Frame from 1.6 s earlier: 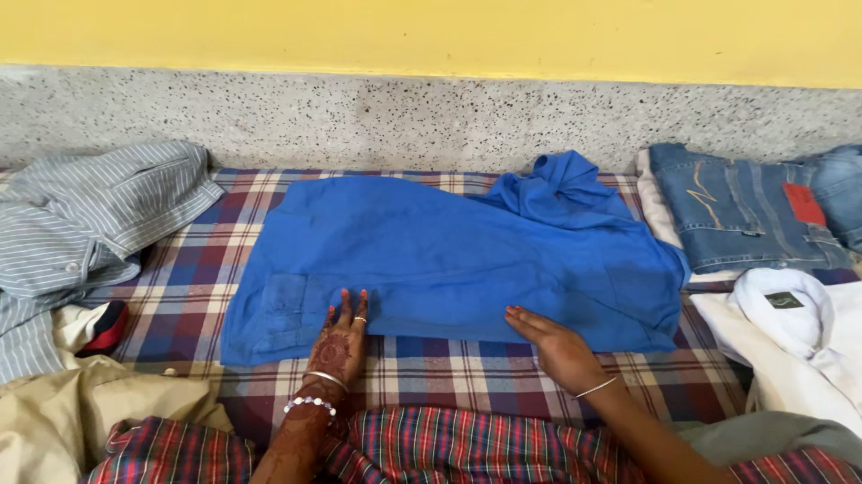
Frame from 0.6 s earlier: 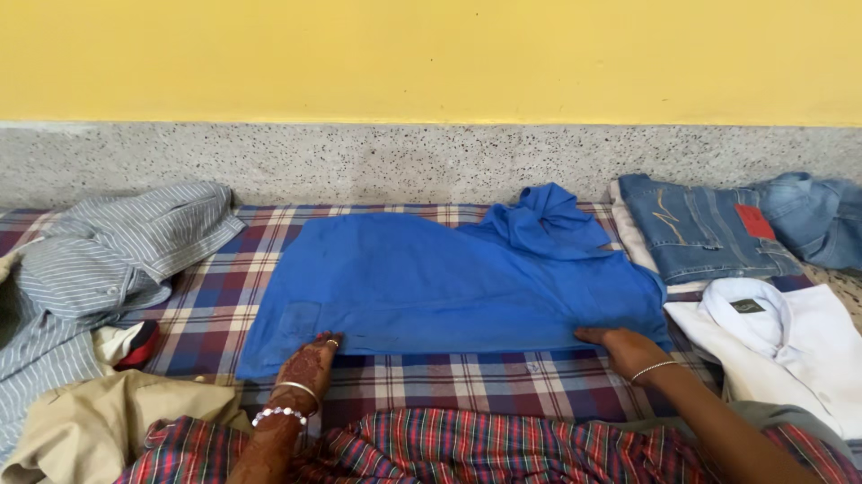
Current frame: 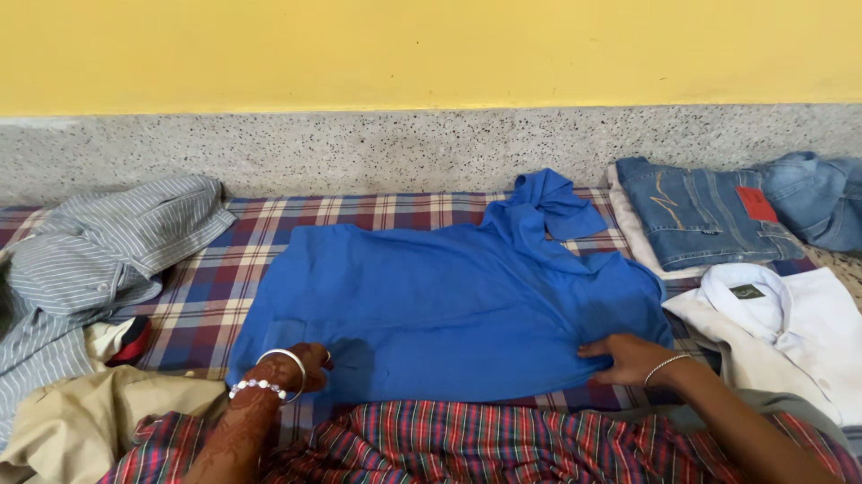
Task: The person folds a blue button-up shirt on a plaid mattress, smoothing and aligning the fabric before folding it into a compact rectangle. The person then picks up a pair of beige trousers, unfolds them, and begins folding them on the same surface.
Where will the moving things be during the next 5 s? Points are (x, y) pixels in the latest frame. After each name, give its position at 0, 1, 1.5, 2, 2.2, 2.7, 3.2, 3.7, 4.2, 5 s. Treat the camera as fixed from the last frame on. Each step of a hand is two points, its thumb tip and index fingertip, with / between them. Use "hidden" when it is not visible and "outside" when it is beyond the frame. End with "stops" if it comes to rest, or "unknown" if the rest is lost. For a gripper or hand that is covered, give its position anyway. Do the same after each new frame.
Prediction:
blue button-up shirt: (455, 315) (440, 321) (439, 330) (444, 314) stops
left hand: (313, 377)/(325, 365) (462, 318)/(425, 271) stops
right hand: (595, 384)/(574, 352) (549, 280)/(544, 270) (524, 251)/(516, 244) (565, 250)/(555, 236) (580, 282)/(569, 266) (614, 277)/(599, 248) (616, 274)/(615, 246) (548, 289)/(544, 262) (530, 279)/(528, 254) (470, 263)/(471, 252)

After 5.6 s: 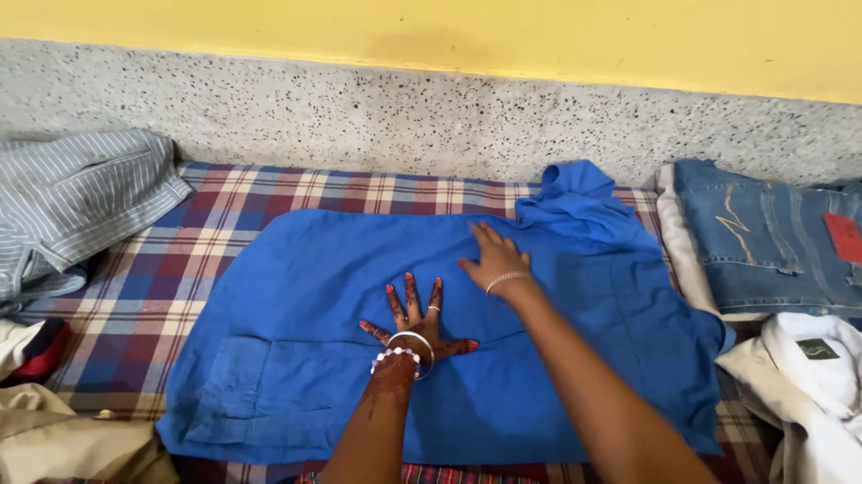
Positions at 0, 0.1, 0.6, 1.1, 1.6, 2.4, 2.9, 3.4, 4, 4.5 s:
blue button-up shirt: (447, 333) (447, 333) (447, 333) (447, 333) (456, 334) (458, 328) (467, 336) (456, 335) (457, 341) (458, 357)
left hand: (482, 348)/(437, 279) (483, 346)/(437, 278) (484, 343)/(438, 277) (395, 280)/(388, 264) (305, 241)/(270, 222) (277, 204)/(261, 198) (267, 243)/(266, 234) (258, 265)/(254, 261) (248, 290)/(256, 281) (235, 337)/(261, 319)
right hand: (459, 261)/(477, 224) (462, 271)/(486, 233) (454, 280)/(479, 246) (455, 279)/(480, 246) (455, 280)/(479, 247) (452, 279)/(475, 246) (453, 283)/(476, 252) (513, 247)/(504, 218) (605, 235)/(603, 233) (623, 332)/(620, 326)

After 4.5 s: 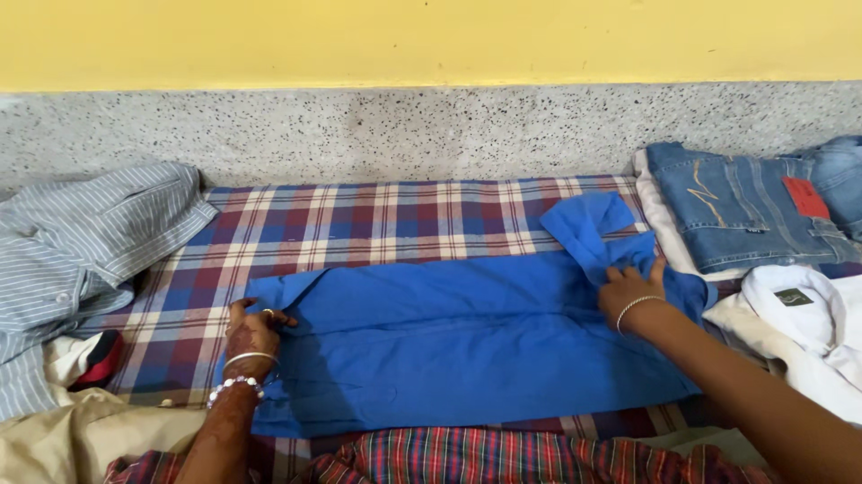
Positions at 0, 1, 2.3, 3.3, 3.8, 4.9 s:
left hand: (265, 337)/(287, 320) (312, 308)/(330, 270) (237, 267)/(231, 265) (298, 299)/(262, 319) (281, 287)/(269, 272) (317, 295)/(287, 263)
right hand: (610, 304)/(608, 301) (481, 302)/(488, 270) stops

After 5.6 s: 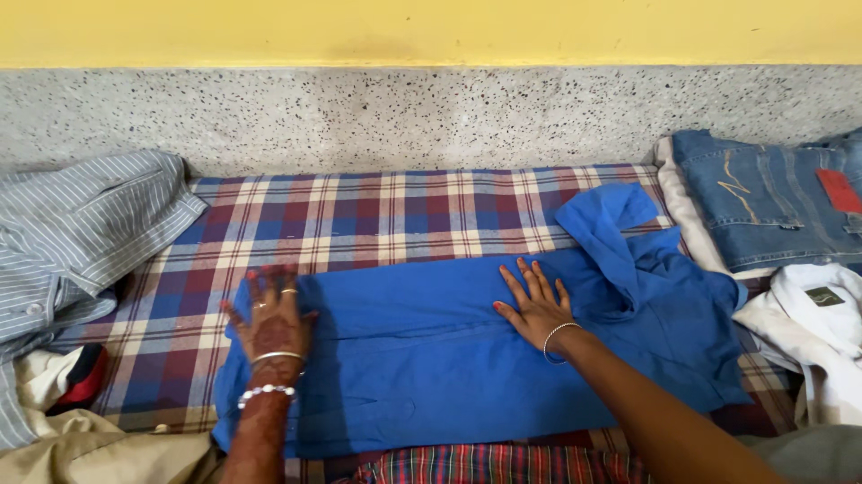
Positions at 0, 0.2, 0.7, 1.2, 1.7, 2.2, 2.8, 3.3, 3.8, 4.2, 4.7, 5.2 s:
left hand: (321, 314)/(288, 262) (389, 307)/(364, 268) (395, 320)/(352, 283) (399, 325)/(416, 267) (488, 298)/(517, 237) (494, 298)/(467, 263) (433, 306)/(386, 265) (346, 299)/(276, 288) (491, 314)/(436, 284) (491, 319)/(440, 283) (495, 318)/(456, 280) unknown

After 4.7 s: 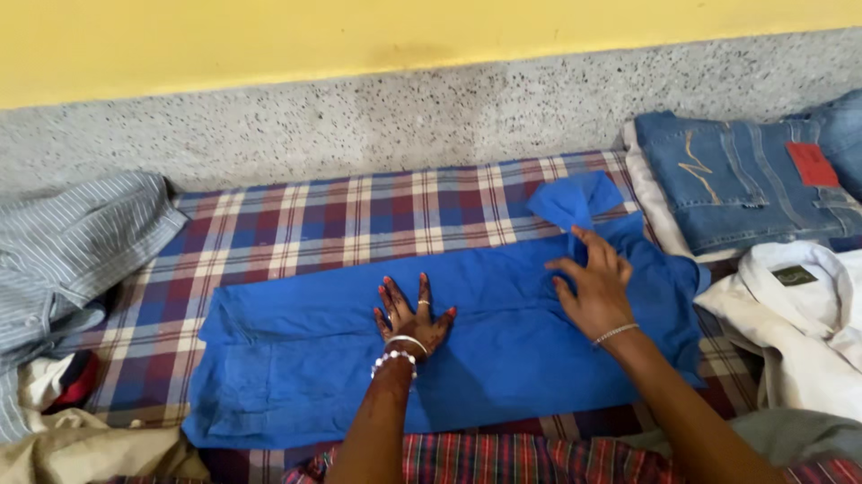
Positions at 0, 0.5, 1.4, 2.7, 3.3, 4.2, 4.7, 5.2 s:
right hand: (555, 284)/(551, 269) (566, 256)/(585, 254) (576, 283)/(586, 264) (454, 341)/(446, 328) (518, 303)/(535, 262) (508, 315)/(543, 260) stops

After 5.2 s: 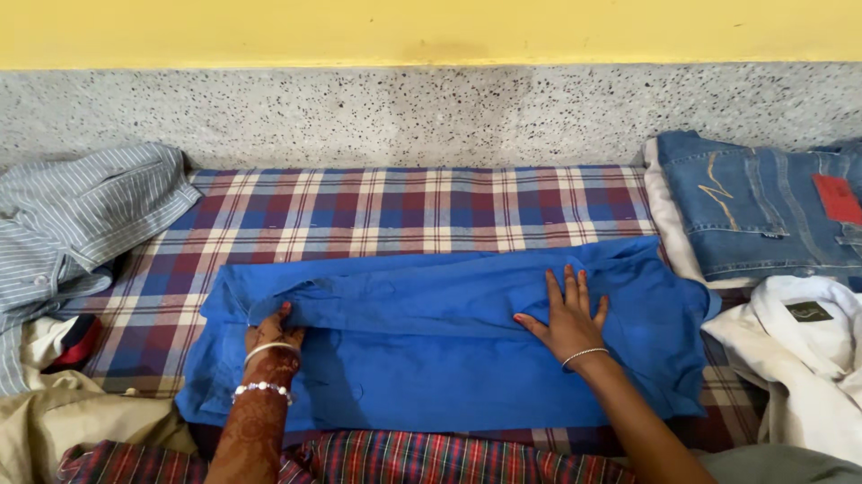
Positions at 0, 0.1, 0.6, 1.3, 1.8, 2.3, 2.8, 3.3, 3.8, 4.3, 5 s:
left hand: (286, 305)/(271, 299) (282, 301)/(263, 295) (283, 318)/(246, 292) (352, 304)/(340, 281) (432, 329)/(392, 281) (434, 340)/(393, 281) (434, 339)/(394, 283) (434, 339)/(394, 280) (434, 341)/(393, 283) (437, 344)/(393, 283) (461, 325)/(425, 281)
right hand: (514, 318)/(551, 270) (514, 319)/(551, 271) (520, 303)/(547, 271) (532, 290)/(578, 256) (541, 282)/(571, 250) (549, 289)/(553, 283) (550, 309)/(563, 325) (596, 266)/(600, 254) (614, 251)/(622, 249) (572, 256)/(574, 254) (603, 260)/(591, 249)

